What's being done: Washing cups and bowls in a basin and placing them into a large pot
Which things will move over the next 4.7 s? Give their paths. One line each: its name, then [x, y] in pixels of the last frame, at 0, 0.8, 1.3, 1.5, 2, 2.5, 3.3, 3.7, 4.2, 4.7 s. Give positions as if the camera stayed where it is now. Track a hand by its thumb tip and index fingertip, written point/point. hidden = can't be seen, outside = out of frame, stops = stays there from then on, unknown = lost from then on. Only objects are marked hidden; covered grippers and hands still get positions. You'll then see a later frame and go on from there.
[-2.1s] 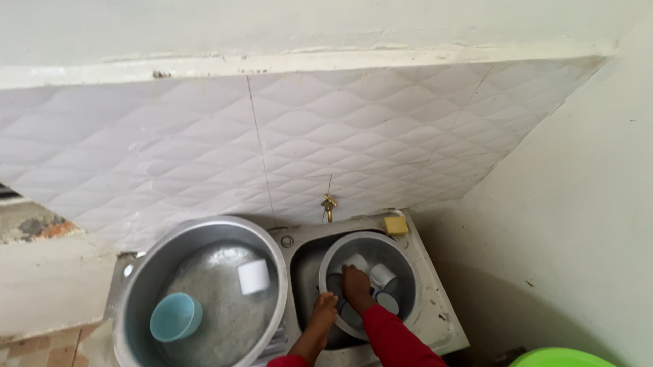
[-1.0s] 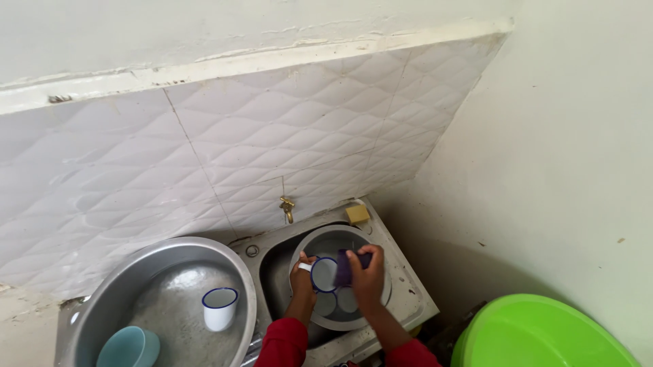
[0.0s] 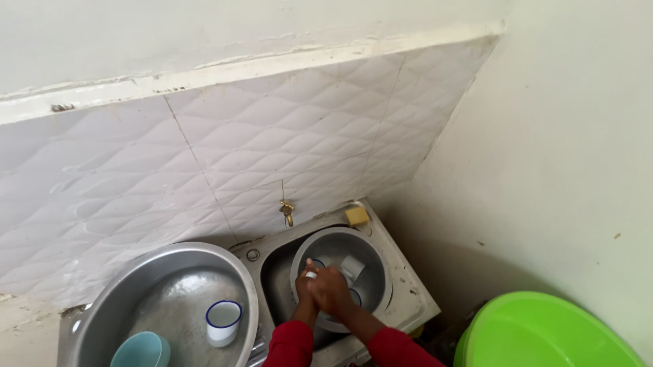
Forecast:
purple scouring pad: hidden [334, 277] [324, 272] [324, 278] [329, 285] [345, 263] [329, 283] [338, 249] [338, 257] [331, 276]
white enamel mug with blue rim: [314, 276] [326, 276] [318, 279] [316, 280] [319, 283] [329, 294] [310, 268] [323, 273] [321, 265] [322, 262]
left hand: [310, 265]/[312, 263] [321, 251]/[328, 271] [311, 258]/[324, 274] [307, 255]/[318, 272] [317, 258]/[324, 278] [306, 284]/[312, 267] [289, 279]/[298, 267] [312, 290]/[316, 275] [328, 283]/[324, 266] [310, 262]/[325, 260]
right hand: [313, 275]/[321, 279] [327, 297]/[325, 295] [326, 259]/[332, 273] [309, 318]/[314, 293] [326, 305]/[320, 299] [333, 263]/[344, 258] [339, 277]/[336, 267] [337, 247]/[333, 247] [343, 241]/[342, 237] [327, 266]/[321, 265]

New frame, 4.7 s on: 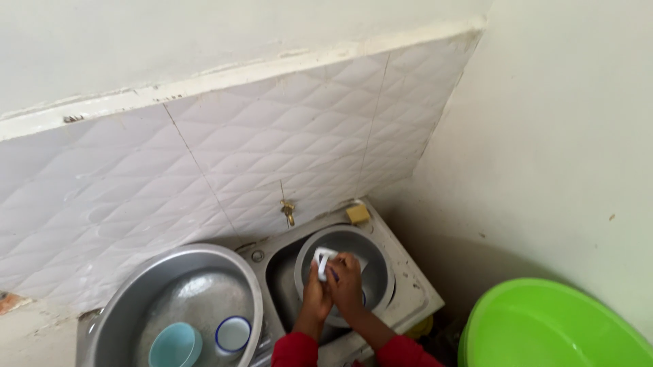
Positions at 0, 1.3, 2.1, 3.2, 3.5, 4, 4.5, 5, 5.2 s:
purple scouring pad: [334, 273] [345, 301] [347, 267] [369, 262] [342, 279] [343, 242] [359, 266] [358, 283] [334, 269]
white enamel mug with blue rim: [325, 262] [336, 258] [329, 277] [319, 274] [314, 276] [332, 269] [321, 258] [311, 275] [316, 268]
left hand: [314, 262]/[329, 259] [315, 256]/[327, 259] [303, 259]/[334, 263] [308, 270]/[301, 266] [306, 275]/[298, 268] [328, 264]/[315, 261] [310, 262]/[304, 259] [308, 276]/[306, 275] [319, 272]/[317, 268]
right hand: [329, 264]/[324, 263] [333, 275]/[332, 284] [338, 256]/[336, 253] [360, 274]/[375, 258] [335, 277]/[345, 277] [343, 248]/[346, 239] [366, 275]/[362, 257] [346, 286]/[343, 283] [328, 271]/[325, 258]

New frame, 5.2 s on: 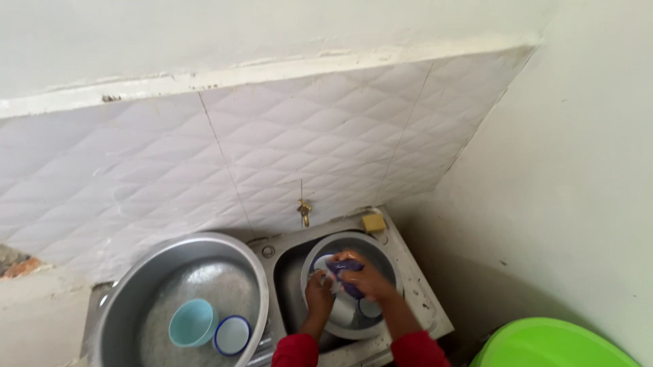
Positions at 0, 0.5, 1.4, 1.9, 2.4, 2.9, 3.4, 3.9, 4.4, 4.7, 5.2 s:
purple scouring pad: [347, 275] [361, 256] hidden hidden [369, 300] [340, 294] [329, 289] [345, 275] [345, 288] [340, 278] [334, 274]
white enamel mug with blue rim: [326, 270] [345, 286] [226, 270] [236, 294] stops
white enamel mug with blue rim: hidden hidden [343, 302] [343, 302] [350, 293] [329, 297] [321, 285] [331, 281] [333, 278] [332, 277] [323, 274]
left hand: [328, 275]/[328, 270] [339, 278]/[341, 279] [237, 281]/[235, 269] [255, 276]/[248, 269] [333, 273]/[331, 283] [334, 275]/[335, 281] [320, 260]/[328, 271] [327, 260]/[332, 269] [323, 254]/[335, 266] [309, 260]/[325, 266] [317, 247]/[327, 262]
right hand: [340, 276]/[338, 262] [354, 252]/[349, 255] [363, 301]/[359, 299] [359, 306]/[361, 303] [359, 268]/[341, 281] [341, 307]/[336, 309] [314, 298]/[327, 295] [339, 270]/[341, 271] [344, 254]/[345, 267] [353, 249]/[351, 264] [331, 290]/[323, 280]

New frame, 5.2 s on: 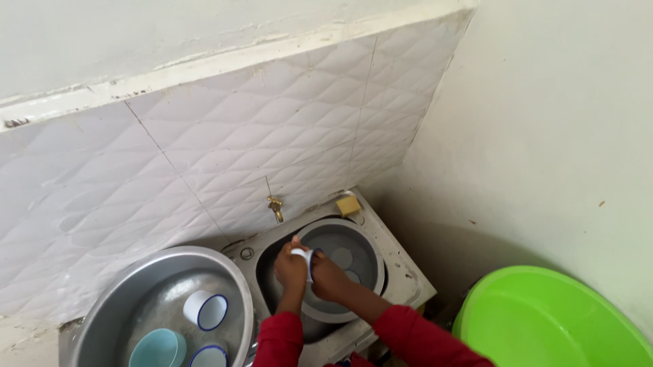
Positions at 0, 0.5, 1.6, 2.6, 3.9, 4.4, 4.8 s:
purple scouring pad: [315, 261] [320, 274] [326, 247] [317, 267] hidden [339, 254] [346, 285]
white enamel mug with blue rim: [305, 263] [315, 277] [321, 276] [299, 257] [304, 263] [333, 271] [324, 284]
left hand: [294, 238]/[307, 251] [308, 257]/[315, 269] [301, 270]/[313, 256] [305, 273]/[290, 271] [319, 272]/[315, 263] [321, 281]/[328, 275] [306, 281]/[315, 269]
right hand: [315, 278]/[306, 269] [325, 273]/[325, 275] [309, 252]/[320, 248] [322, 263]/[313, 252] [312, 252]/[315, 255] [318, 249]/[314, 253] [318, 260]/[328, 268]

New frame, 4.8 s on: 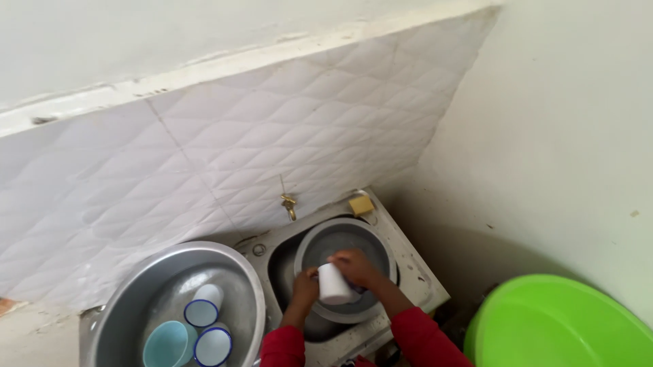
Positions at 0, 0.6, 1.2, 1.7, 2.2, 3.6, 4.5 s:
purple scouring pad: [357, 285] [338, 273] [318, 260] [330, 267] [338, 262] [349, 281] [312, 255]
white enamel mug with blue rim: [335, 283] [320, 278] [312, 272] [321, 269] [333, 287] [230, 320] [230, 320]
yellow soap bar: [361, 205] [361, 205] [361, 205] [361, 205] [361, 205] [375, 194] [316, 266]
left hand: [317, 279]/[326, 268] [294, 260]/[308, 256] [289, 254]/[305, 256] [310, 244]/[319, 257] [314, 279]/[325, 271] [336, 277]/[338, 272] [319, 251]/[324, 251]
right hand: [329, 259]/[339, 267] [360, 286]/[359, 276] [322, 276]/[323, 263] [319, 292]/[318, 279] [333, 252]/[336, 267] [381, 190]/[377, 189] [310, 263]/[314, 260]

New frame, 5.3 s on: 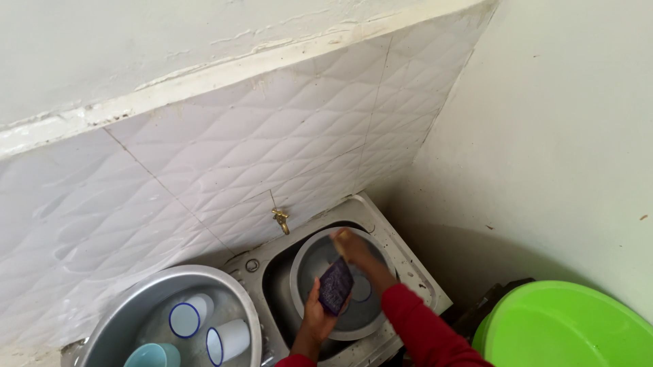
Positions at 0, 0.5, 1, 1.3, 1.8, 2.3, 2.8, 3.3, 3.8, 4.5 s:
purple scouring pad: [335, 285] [317, 288] [321, 283] [326, 296] [337, 291] [351, 281] [332, 287] [330, 282] [343, 265] [338, 277]
white enamel mug with blue rim: [320, 274] [320, 274] [320, 274] [320, 274] [319, 275] [322, 282] [323, 280] [328, 291] [324, 280] [319, 273]
yellow soap bar: [339, 241] [349, 209] [355, 209] stops
left hand: [313, 280]/[331, 272] [309, 287]/[311, 286] [298, 273]/[317, 272] [302, 277]/[302, 280] [290, 283]/[291, 277] [311, 279]/[317, 270] [334, 289]/[340, 290] [337, 298]/[341, 300] [344, 293]/[317, 268] [328, 289]/[327, 266]
right hand: [332, 235]/[336, 239] [360, 213]/[346, 196] [318, 263]/[322, 263] [323, 276]/[328, 264] [339, 272]/[334, 275] [353, 265]/[350, 269] [341, 280]/[335, 268] [322, 267]/[327, 270] [344, 287]/[331, 256] [341, 251]/[324, 258]

